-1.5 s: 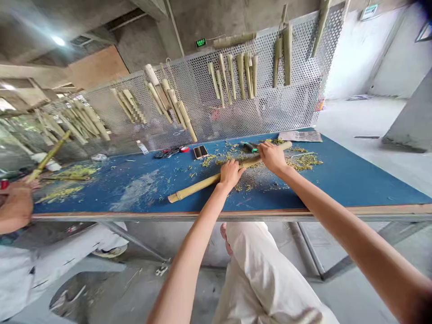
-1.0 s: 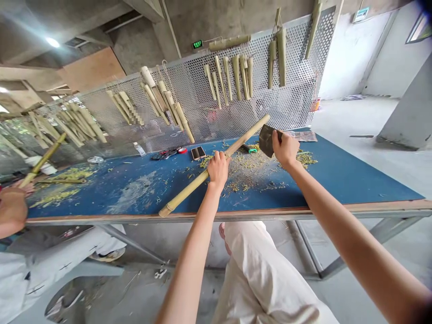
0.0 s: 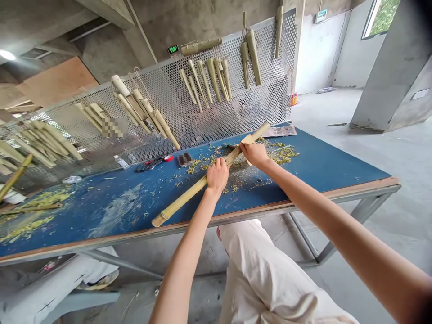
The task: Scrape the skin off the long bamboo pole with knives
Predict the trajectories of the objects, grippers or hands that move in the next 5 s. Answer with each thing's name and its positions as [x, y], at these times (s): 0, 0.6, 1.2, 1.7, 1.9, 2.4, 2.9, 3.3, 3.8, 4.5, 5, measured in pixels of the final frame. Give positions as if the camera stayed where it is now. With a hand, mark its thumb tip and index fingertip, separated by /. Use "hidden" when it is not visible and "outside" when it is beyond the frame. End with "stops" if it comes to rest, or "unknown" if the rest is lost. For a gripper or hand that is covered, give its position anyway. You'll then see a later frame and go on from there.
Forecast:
dark sandpaper sheet with tan backing: [248, 144] [242, 152] [237, 153] [238, 152] [231, 156] [232, 154] [232, 154] [231, 153] [231, 153] [235, 153] [237, 152]
right hand: [240, 145]/[244, 150] [235, 154]/[240, 159] [230, 160]/[235, 161] [232, 156]/[236, 160] [225, 161]/[230, 167] [227, 162]/[230, 164] [228, 158]/[231, 163] [229, 157]/[233, 163] [231, 158]/[235, 164] stops

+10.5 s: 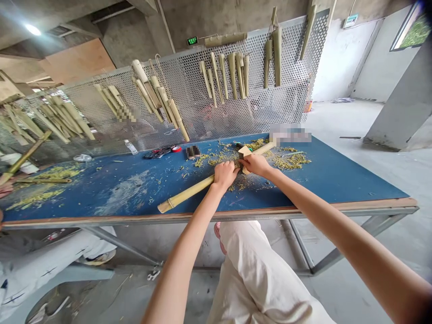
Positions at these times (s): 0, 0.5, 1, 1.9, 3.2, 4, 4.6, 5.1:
long bamboo pole: [222, 174] [222, 174] [222, 173] [222, 173] [221, 172] [243, 160] [245, 157] [240, 156]
dark sandpaper sheet with tan backing: [244, 153] [244, 153] [246, 152] [247, 151] [259, 155] [272, 147] [278, 148] hidden
left hand: [239, 168]/[233, 167] [238, 168]/[232, 168] [239, 168]/[233, 168] [239, 168]/[233, 168] [238, 167]/[234, 165] [233, 166]/[229, 162] [218, 164]/[217, 162] [212, 161]/[210, 159]
right hand: [241, 160]/[246, 165] [240, 161]/[246, 168] [241, 159]/[246, 166] [242, 158]/[246, 164] [242, 159]/[235, 155] [252, 147]/[259, 157] [262, 143]/[268, 153] [249, 148]/[260, 158]

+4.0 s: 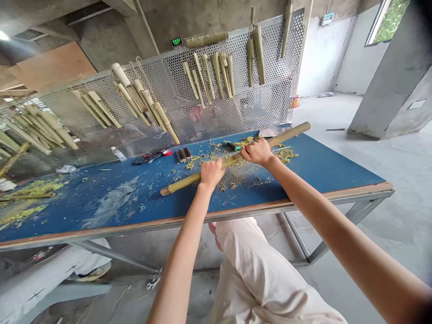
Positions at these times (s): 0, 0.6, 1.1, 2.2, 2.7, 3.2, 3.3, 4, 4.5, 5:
long bamboo pole: [234, 160] [235, 157] [230, 157] [232, 157] [232, 155] [227, 159] [227, 161] [229, 159] [221, 151] [229, 147]
dark sandpaper sheet with tan backing: [260, 146] [266, 146] hidden hidden hidden [244, 163] [242, 160] [243, 163] [286, 135] [293, 138]
left hand: [224, 167]/[220, 163] [209, 166]/[208, 164] [203, 163]/[201, 161] [205, 164]/[200, 163] [204, 164]/[199, 162] [202, 166]/[197, 164] [201, 167]/[196, 164] [201, 164]/[200, 161] [187, 161]/[187, 159] [177, 161]/[176, 160]
right hand: [241, 147]/[249, 156] [250, 142]/[257, 151] [238, 148]/[250, 156] [237, 145]/[246, 154] [238, 145]/[245, 153] [234, 160]/[245, 154] [234, 168]/[239, 153] [238, 160]/[234, 155] [260, 141]/[259, 140] [275, 134]/[269, 131]

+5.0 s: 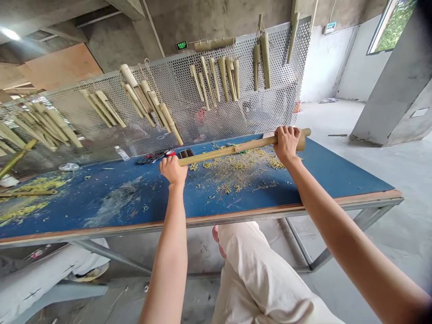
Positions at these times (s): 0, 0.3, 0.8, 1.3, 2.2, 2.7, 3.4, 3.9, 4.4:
long bamboo pole: [234, 149] [242, 149] [241, 156] [243, 156] [239, 157] [242, 155] [243, 147] [245, 149] [256, 134]
dark sandpaper sheet with tan backing: [298, 141] [286, 146] [241, 158] [240, 157] [236, 158] [248, 144] [241, 162] [242, 156] [244, 150]
left hand: [181, 162]/[180, 160] [194, 165]/[191, 163] [198, 166]/[196, 163] [200, 166]/[198, 162] [196, 167]/[194, 163] [196, 165]/[196, 163] [198, 162]/[196, 163] [204, 161]/[204, 160] [209, 158]/[210, 154]
right hand: [280, 138]/[274, 134] [267, 147]/[263, 137] [234, 162]/[231, 148] [233, 161]/[238, 156] [242, 164]/[240, 161] [241, 147]/[241, 142] [238, 153]/[241, 157] unknown

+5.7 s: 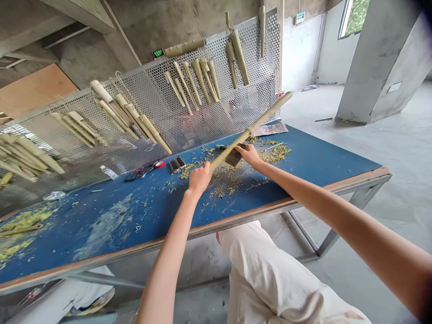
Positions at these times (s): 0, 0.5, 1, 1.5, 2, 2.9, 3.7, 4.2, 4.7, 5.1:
dark sandpaper sheet with tan backing: [234, 157] [235, 156] [237, 150] [237, 149] [232, 161] [231, 162] [239, 148] [244, 144] [240, 147] [231, 162]
right hand: [236, 145]/[237, 151] [235, 145]/[239, 151] [237, 140]/[238, 146] [238, 136]/[238, 141] [228, 149]/[234, 154] [228, 151]/[230, 155] [238, 136]/[239, 141] [242, 134]/[244, 138] [239, 136]/[240, 141] [228, 148]/[233, 154]

